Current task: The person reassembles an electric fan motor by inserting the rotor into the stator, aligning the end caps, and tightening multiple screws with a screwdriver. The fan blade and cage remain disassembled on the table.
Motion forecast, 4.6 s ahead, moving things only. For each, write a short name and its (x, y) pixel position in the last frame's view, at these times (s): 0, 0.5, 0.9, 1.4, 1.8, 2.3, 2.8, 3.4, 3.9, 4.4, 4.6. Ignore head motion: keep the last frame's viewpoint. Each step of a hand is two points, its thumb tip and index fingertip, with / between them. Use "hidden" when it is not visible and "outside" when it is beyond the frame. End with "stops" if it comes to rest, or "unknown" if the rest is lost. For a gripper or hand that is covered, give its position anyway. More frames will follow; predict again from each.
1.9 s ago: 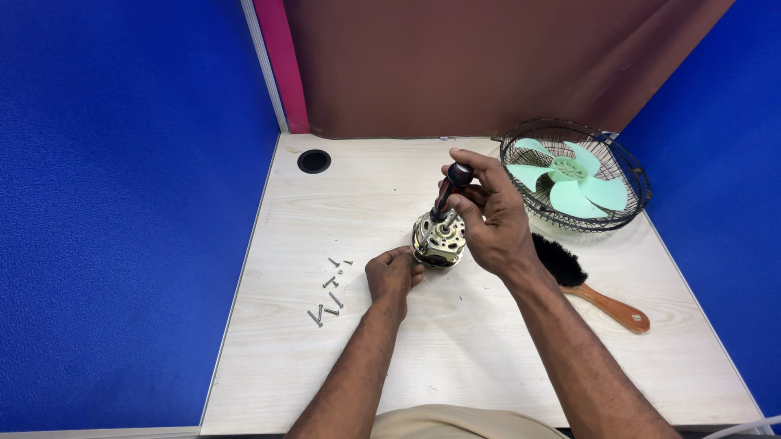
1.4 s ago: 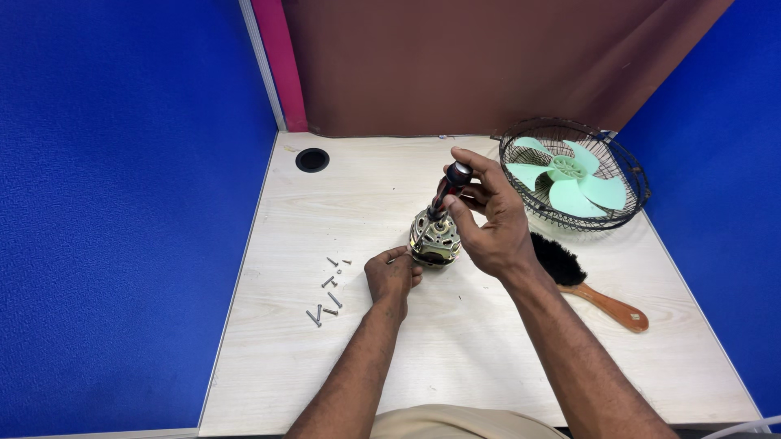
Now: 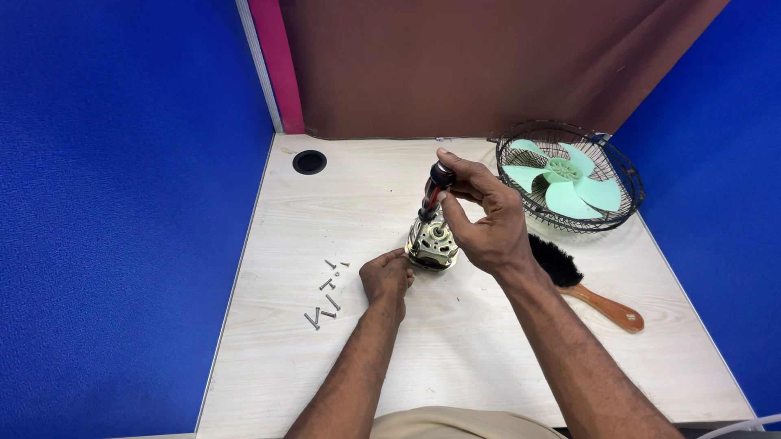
right hand: (444, 198)/(440, 158) (456, 201)/(449, 164) (437, 198)/(455, 178) (447, 196)/(448, 167) (454, 202)/(448, 164) (445, 207)/(447, 163) (442, 206)/(448, 164) (437, 204)/(454, 168) (443, 201)/(445, 163) (449, 207)/(446, 171) (445, 202)/(445, 170)

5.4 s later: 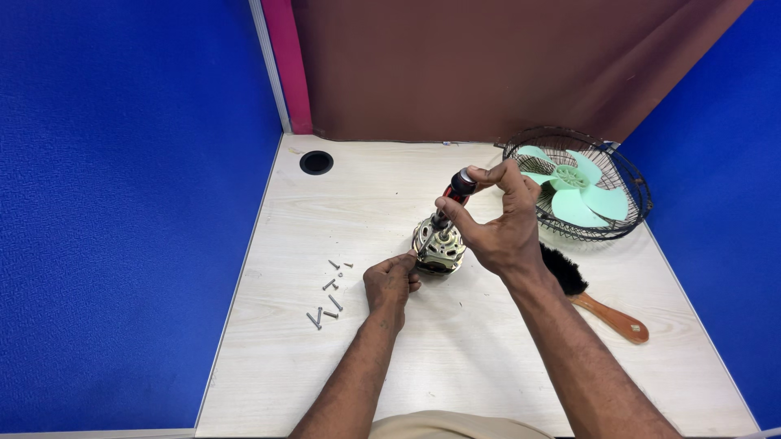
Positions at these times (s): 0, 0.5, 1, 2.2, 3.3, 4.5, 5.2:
right hand: (441, 206)/(469, 189) (446, 207)/(466, 190) (455, 216)/(449, 164) (447, 210)/(450, 166) stops

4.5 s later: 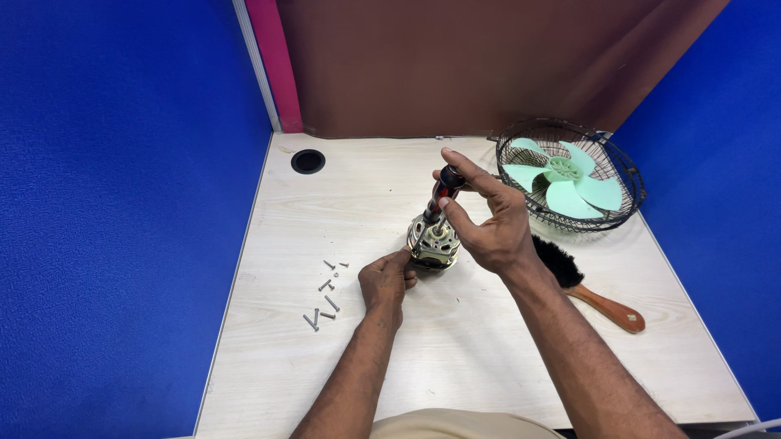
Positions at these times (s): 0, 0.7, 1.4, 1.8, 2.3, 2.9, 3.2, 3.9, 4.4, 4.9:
right hand: (445, 205)/(445, 157) (443, 208)/(443, 159) (430, 209)/(437, 166) (437, 208)/(436, 166) (437, 211)/(438, 166) (431, 212)/(440, 177) (440, 218)/(444, 174) (425, 209)/(441, 177) (436, 212)/(440, 173) (440, 213)/(438, 172)

